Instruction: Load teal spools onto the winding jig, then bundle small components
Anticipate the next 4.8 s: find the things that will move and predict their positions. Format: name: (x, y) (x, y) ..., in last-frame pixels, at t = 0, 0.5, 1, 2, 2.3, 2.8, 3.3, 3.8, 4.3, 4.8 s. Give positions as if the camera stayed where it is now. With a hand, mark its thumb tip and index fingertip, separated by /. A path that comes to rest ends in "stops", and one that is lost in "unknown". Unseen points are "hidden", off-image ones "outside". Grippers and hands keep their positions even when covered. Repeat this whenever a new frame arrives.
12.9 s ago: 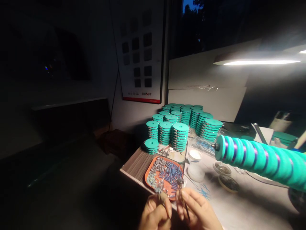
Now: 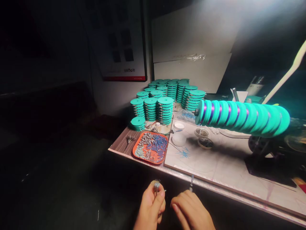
bundle of light-blue-tipped pins: (157, 186) (159, 186) (160, 187) (159, 194) (158, 187) (159, 187) (158, 187) (156, 187) (158, 192) (158, 192)
left hand: (165, 187)/(164, 196) (166, 192)/(165, 198) (168, 193)/(165, 200) (166, 193)/(163, 198) (166, 192)/(164, 197) (167, 193)/(165, 199) (166, 191)/(162, 200) (165, 191)/(163, 197) (168, 195)/(165, 202) (164, 196)/(160, 198)
right hand: (175, 206)/(172, 211) (171, 208)/(173, 218) (173, 207)/(176, 219) (174, 206)/(176, 218) (175, 203)/(179, 217) (171, 207)/(173, 219) (172, 205)/(176, 219) (174, 202)/(178, 216) (178, 198)/(179, 212) (174, 202)/(172, 209)

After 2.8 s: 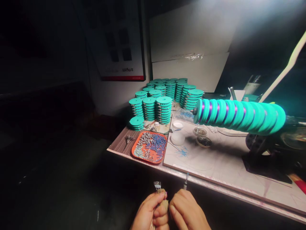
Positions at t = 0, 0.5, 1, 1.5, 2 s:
right hand: (170, 206)/(173, 218) (171, 205)/(176, 218) (173, 201)/(177, 215) (177, 197)/(178, 211) (173, 201)/(172, 208)

